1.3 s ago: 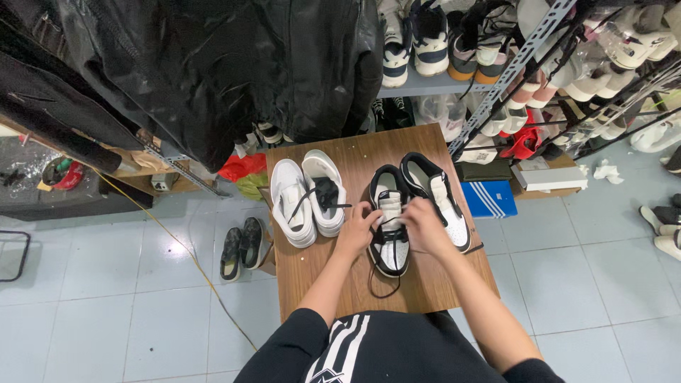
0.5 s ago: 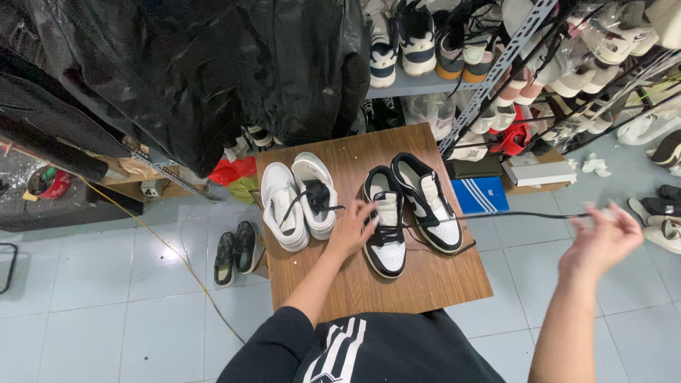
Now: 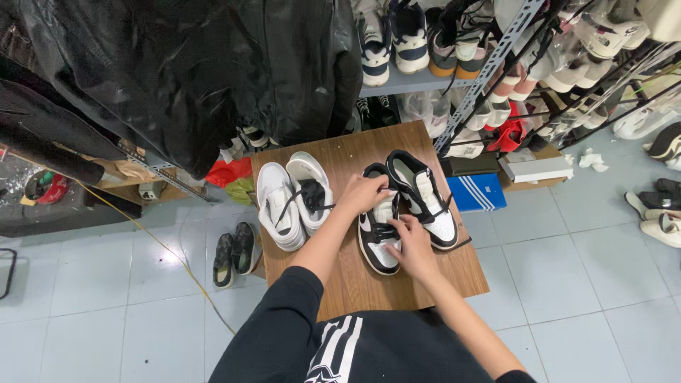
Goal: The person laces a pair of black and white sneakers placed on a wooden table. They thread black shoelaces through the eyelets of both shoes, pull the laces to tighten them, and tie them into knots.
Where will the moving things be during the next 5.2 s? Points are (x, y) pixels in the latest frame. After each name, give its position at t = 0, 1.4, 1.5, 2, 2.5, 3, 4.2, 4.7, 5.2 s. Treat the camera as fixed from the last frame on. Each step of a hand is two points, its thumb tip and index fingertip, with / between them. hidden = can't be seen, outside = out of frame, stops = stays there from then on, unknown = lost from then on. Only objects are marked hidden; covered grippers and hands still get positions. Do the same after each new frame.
black shoelace: (385, 229) (383, 230) (383, 230) (385, 230) (389, 230) (367, 218) (382, 223) (390, 229) (383, 224)
left hand: (389, 193)/(382, 188) (386, 190)/(378, 186) (386, 190)/(379, 187) (383, 192)/(380, 186) (395, 234)/(399, 217) (258, 200)/(273, 198) (362, 213)/(357, 211) (386, 223)/(380, 230) (369, 215)/(369, 224)
right hand: (387, 245)/(392, 219) (399, 234)/(405, 234) (397, 233)/(405, 236) (399, 235)/(405, 236) (400, 231)/(401, 224) (398, 235)/(402, 225) (411, 218)/(414, 228) (401, 240)/(408, 249) (454, 234)/(464, 240)

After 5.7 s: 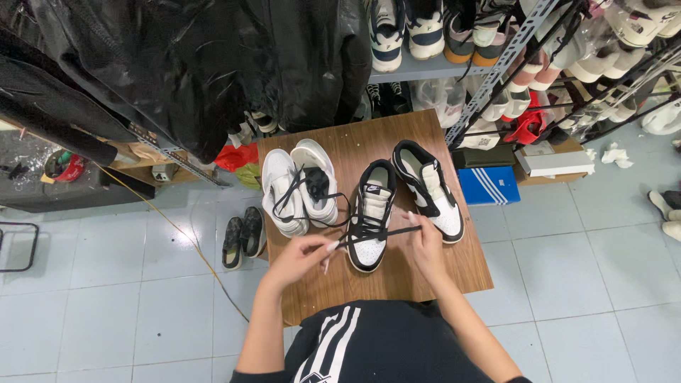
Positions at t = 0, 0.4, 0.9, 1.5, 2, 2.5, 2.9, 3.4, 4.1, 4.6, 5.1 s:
black shoelace: (372, 233) (377, 232) (387, 235) (385, 234) (385, 235) (383, 236) (365, 217) (358, 212) (378, 222) (361, 214) (372, 227)
left hand: (333, 247)/(339, 251) (361, 230)/(364, 221) (383, 221)/(386, 217) (384, 221)/(386, 214) (383, 220)/(386, 214) (382, 219)/(383, 214) (299, 180)/(296, 180) (203, 191)/(200, 195) (340, 215)/(338, 208) (273, 199)/(267, 187) (344, 211)/(345, 202)
right hand: (414, 222)/(407, 217) (407, 215)/(407, 217) (400, 219)/(408, 214) (401, 216)/(409, 210) (397, 219)/(405, 211) (394, 220)/(390, 207) (400, 218)/(393, 209) (391, 219)/(395, 207) (444, 256)/(442, 248) (380, 226)/(379, 211) (400, 247)/(396, 255)

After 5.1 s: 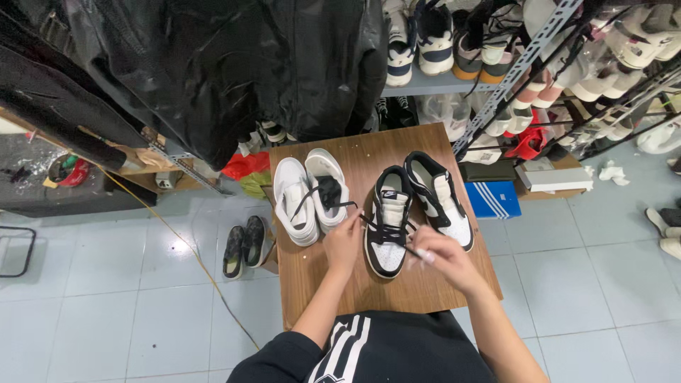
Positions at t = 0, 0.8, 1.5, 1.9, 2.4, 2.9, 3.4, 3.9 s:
black shoelace: (387, 234) (391, 236) (385, 238) (385, 238) (393, 228) (401, 230) stops
left hand: (358, 218)/(359, 209) (373, 221)/(371, 216) (377, 221)/(376, 219) (376, 218)/(372, 210) (377, 219)/(380, 210) (384, 227)/(386, 212) (403, 201)/(398, 193) (404, 194)/(396, 190)
right hand: (419, 254)/(414, 262) (375, 290)/(378, 286) (389, 225)/(387, 218) (387, 224)/(387, 219) (447, 200)/(449, 200) (634, 244)/(621, 251) (399, 263)/(418, 245) (390, 270)/(392, 263)

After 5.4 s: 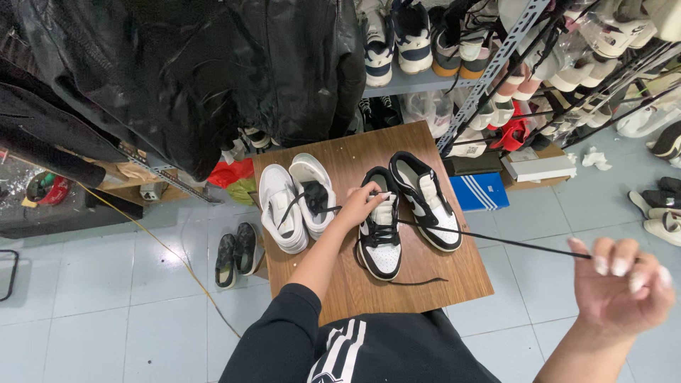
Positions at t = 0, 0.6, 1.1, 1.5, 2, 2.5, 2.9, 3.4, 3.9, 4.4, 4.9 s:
black shoelace: (392, 227) (387, 231) (392, 229) (394, 229) (394, 230) (382, 233) (382, 233) (379, 235) (374, 237) (381, 232) (377, 230)
left hand: (386, 197)/(379, 194) (372, 221)/(382, 202) (372, 223)/(380, 207) (374, 221)/(381, 207) (374, 220)/(380, 208) (374, 221)/(380, 206) (373, 222)/(380, 208) (382, 208)/(377, 208) (380, 206)/(374, 206) (372, 207)/(375, 191) (334, 201)/(344, 201)
right hand: (652, 275)/(625, 286) (449, 230)/(447, 217) (605, 246)/(610, 245) (658, 269)/(648, 267) (528, 226)/(522, 222) (400, 225)/(399, 220) (393, 227)/(392, 222) (387, 229)/(391, 224) (377, 227)/(377, 223) (376, 189)/(378, 185) (371, 196)/(375, 169)

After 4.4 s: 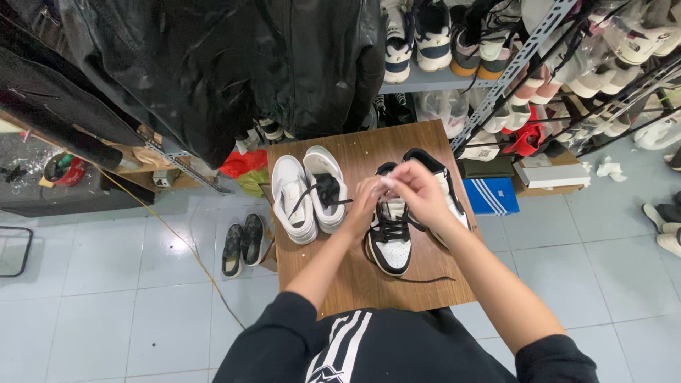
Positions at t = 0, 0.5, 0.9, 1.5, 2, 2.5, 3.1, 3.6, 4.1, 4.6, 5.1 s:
left hand: (384, 202)/(388, 185) (346, 193)/(355, 194) (330, 190)/(316, 179) (378, 238)/(372, 246) (351, 257)/(354, 263) (351, 295)/(347, 281) (327, 253)/(333, 255) (367, 220)/(365, 218) (389, 216)/(384, 216) stops
right hand: (392, 182)/(393, 178) (384, 190)/(389, 164) (395, 198)/(394, 192) (392, 198)/(391, 193) (391, 197)/(390, 192) (395, 197)/(392, 196) stops

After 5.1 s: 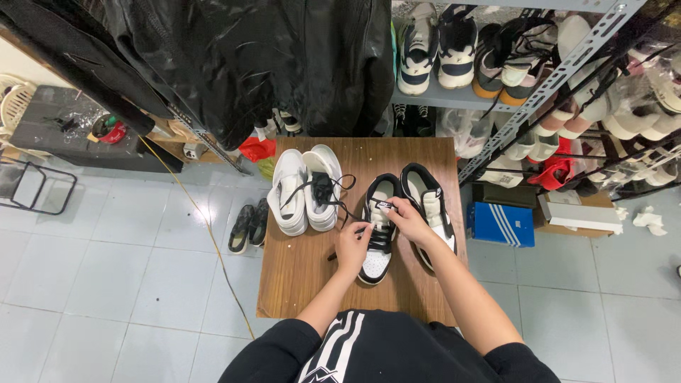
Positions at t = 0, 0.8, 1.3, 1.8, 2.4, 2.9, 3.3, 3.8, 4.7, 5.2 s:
black shoelace: (378, 237) (377, 240) (379, 239) (380, 234) (389, 230) (384, 233) (375, 236) stops
left hand: (371, 226)/(369, 226) (373, 228)/(375, 228) (375, 230)/(374, 230) (359, 219)/(352, 208) (363, 226)/(357, 224) (343, 205)/(338, 203) (367, 221)/(357, 218) (370, 221)/(364, 219) (371, 218)/(365, 216) (366, 223)/(360, 222)
right hand: (385, 211)/(383, 206) (385, 237)/(390, 234) (388, 234)/(389, 233) (448, 226)/(447, 226) (611, 245)/(597, 239) (607, 247)/(601, 248) (420, 227)/(423, 215) (395, 226)/(387, 240) (389, 238)/(395, 238) (394, 229)/(398, 229)

